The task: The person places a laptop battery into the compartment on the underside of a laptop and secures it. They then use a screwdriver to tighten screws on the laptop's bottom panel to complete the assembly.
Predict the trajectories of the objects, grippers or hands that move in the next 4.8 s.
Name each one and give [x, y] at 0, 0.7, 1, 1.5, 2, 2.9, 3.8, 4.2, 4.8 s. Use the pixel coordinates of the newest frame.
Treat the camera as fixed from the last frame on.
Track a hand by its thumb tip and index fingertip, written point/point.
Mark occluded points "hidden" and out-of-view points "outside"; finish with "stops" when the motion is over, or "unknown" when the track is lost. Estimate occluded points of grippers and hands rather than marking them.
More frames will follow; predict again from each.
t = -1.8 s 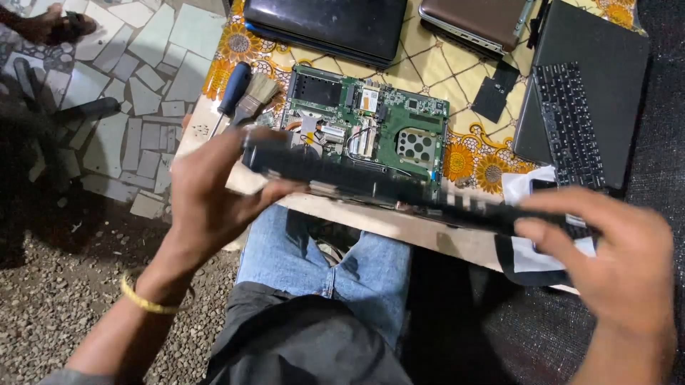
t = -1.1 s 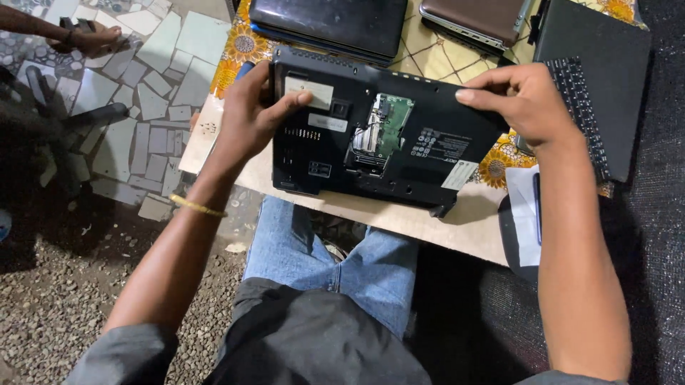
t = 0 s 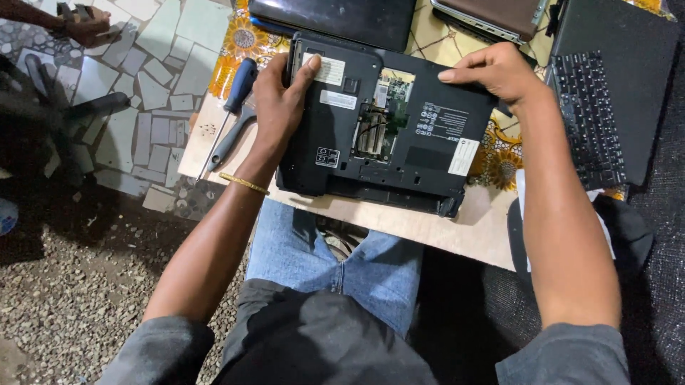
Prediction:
black laptop bottom case: [383, 124] [376, 124] [376, 127] [376, 129] [374, 130] [374, 130] [372, 130] [369, 132] [367, 131]
left hand: [314, 58]/[291, 82] [319, 57]/[301, 63] [317, 63]/[296, 64] [316, 64]/[300, 73] [313, 65]/[298, 72] [317, 70]/[297, 72] [312, 70]/[302, 41] [296, 163]/[284, 169] [305, 157]/[281, 163]
right hand: [443, 78]/[448, 80] [427, 79]/[431, 82] [423, 81]/[425, 83] [418, 84]/[421, 87] [416, 85]/[424, 78] [419, 81]/[418, 78] [404, 77]/[416, 86] stops

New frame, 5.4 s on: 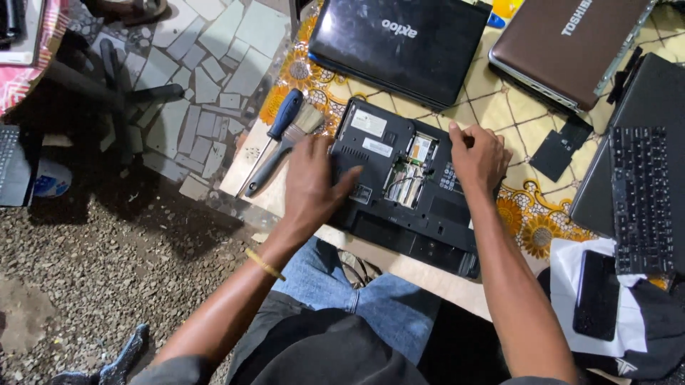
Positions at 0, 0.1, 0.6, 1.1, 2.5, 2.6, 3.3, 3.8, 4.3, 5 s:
black laptop bottom case: [406, 185] [405, 190] [397, 194] [398, 196] [396, 232] [403, 221] [419, 233] [415, 244] [421, 248] [428, 236]
laptop body with green motherboard: [406, 185] [406, 185] [403, 192] [403, 196] [398, 240] [405, 231] [435, 225] [428, 235] [434, 240] [439, 225]
left hand: [358, 170]/[335, 140] [398, 165]/[384, 126] [413, 176]/[406, 136] [415, 176]/[407, 135] [420, 222]/[397, 200] [431, 216]/[412, 194] [417, 250]/[438, 227] [424, 251]/[428, 235] [402, 251]/[385, 214] [420, 246]/[398, 203]
right hand: [452, 125]/[458, 140] [446, 132]/[457, 145] [493, 137]/[486, 144] [398, 282]/[391, 266] [421, 278]/[370, 280] [429, 266]/[398, 252] [385, 229]/[378, 222] [468, 281]/[474, 233] [453, 274]/[472, 240] [612, 257]/[550, 257]

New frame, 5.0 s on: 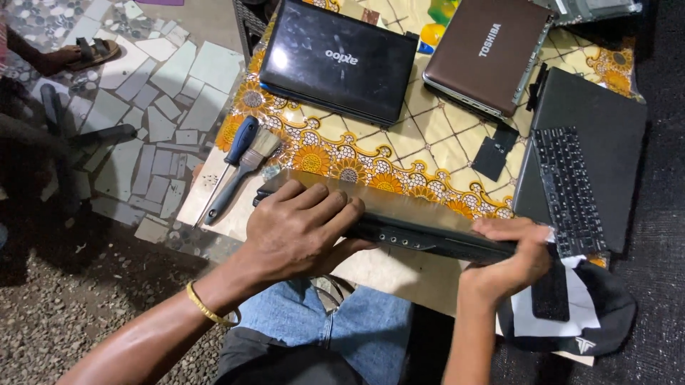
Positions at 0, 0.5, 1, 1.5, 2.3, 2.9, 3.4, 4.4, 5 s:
black laptop bottom case: [385, 235] [390, 221] [381, 267] [381, 253] [385, 223] [397, 195] [392, 198] [392, 187] [386, 230]
laptop body with green motherboard: [387, 217] [393, 206] [382, 226] [380, 216] [384, 200] [397, 182] [392, 186] [392, 176] [384, 235]
left hand: [377, 244]/[353, 206] [394, 228]/[362, 195] [368, 264]/[348, 224] [241, 210]/[277, 209] [223, 167]/[288, 169] [241, 143]/[301, 151] [247, 140]/[292, 158] [266, 143]/[289, 139] [283, 235]/[294, 225]
right hand: [541, 232]/[495, 242] [552, 200]/[501, 223] [549, 269]/[490, 267] [552, 266]/[483, 248] [548, 260]/[478, 224] [486, 217]/[469, 193] [482, 206]/[471, 191] [485, 204]/[482, 200] [496, 258]/[476, 266]

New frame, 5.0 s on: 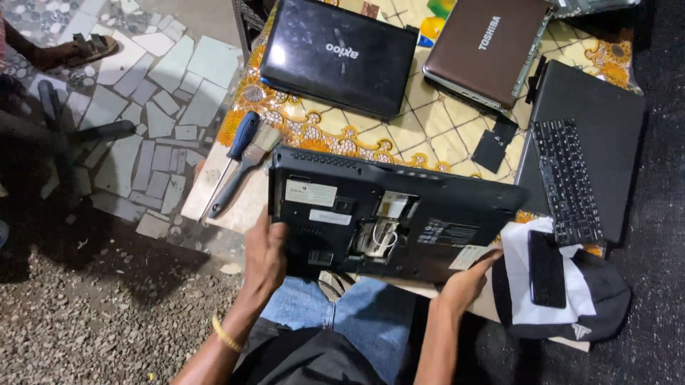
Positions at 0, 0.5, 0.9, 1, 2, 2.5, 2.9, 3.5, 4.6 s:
black laptop bottom case: [385, 222] [354, 312] [349, 297] [352, 282] [359, 205] stops
laptop body with green motherboard: [383, 227] [352, 312] [347, 297] [350, 283] [359, 206] [362, 204] stops
small black access panel: [495, 144] [495, 144] [495, 144] [495, 144] [495, 144] [495, 144] [499, 141] [484, 164] [412, 196]
left hand: [283, 226]/[293, 217] [280, 285]/[270, 282] [276, 269]/[271, 269] [277, 253]/[279, 256] [300, 171]/[275, 194] [300, 171]/[279, 195] [281, 164]/[270, 189] [275, 168]/[266, 193] [384, 194]/[378, 199]
right hand: [493, 249]/[473, 258] [432, 343]/[412, 357] [432, 324]/[425, 332] [437, 312]/[433, 319] [432, 235]/[433, 288] [435, 232]/[441, 271] [487, 150]/[506, 155] [464, 182]/[502, 173] [394, 218]/[434, 202]

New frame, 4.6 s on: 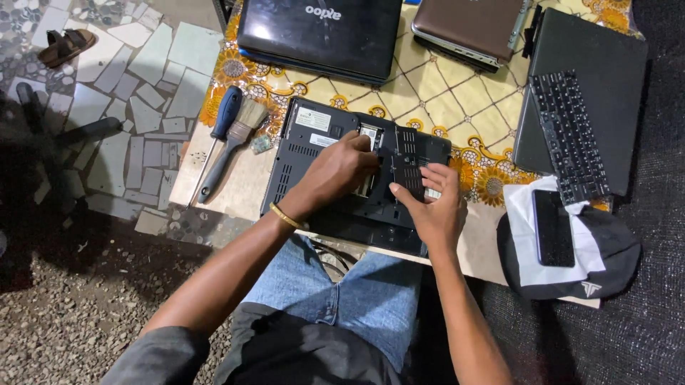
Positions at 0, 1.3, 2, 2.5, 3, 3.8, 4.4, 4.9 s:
small black access panel: [408, 163] [406, 164] [404, 166] [387, 160] [367, 159] [361, 158] stops
left hand: [378, 164]/[374, 170] [359, 198]/[363, 177] [367, 203]/[368, 174] [366, 191]/[367, 176] [351, 181]/[350, 160] [347, 195]/[339, 164] [345, 192]/[337, 163] [342, 178]/[339, 157]
right hand: [391, 187]/[431, 167] [390, 187]/[429, 170] [389, 188]/[426, 172] [374, 184]/[408, 166] [370, 179]/[382, 172] [373, 178]/[379, 167] [373, 177]/[378, 163] [373, 173]/[376, 160]

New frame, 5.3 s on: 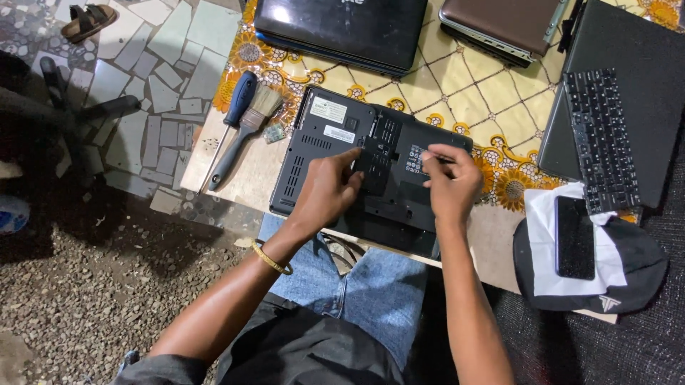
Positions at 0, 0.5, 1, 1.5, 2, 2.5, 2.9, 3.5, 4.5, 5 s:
blue-handled screwdriver: [231, 123] [231, 123] [231, 123] [231, 123] [231, 123] [231, 123] [231, 123] [231, 123] [232, 123] [223, 111]
left hand: [361, 179]/[360, 154] [355, 178]/[359, 144] [359, 178]/[359, 146] [363, 180]/[359, 148] [360, 200]/[352, 169] [360, 201]/[357, 179] [365, 221]/[359, 188] [359, 208]/[353, 178] [246, 124]/[223, 108] [227, 112]/[220, 105]
right hand: [424, 157]/[431, 150] [432, 153]/[435, 150] [434, 153]/[436, 148] [434, 152]/[436, 149] [435, 152]/[437, 150] [435, 151]/[437, 148] [366, 153]/[386, 128] [364, 147]/[386, 127] [363, 145]/[387, 117] [363, 146]/[386, 118]

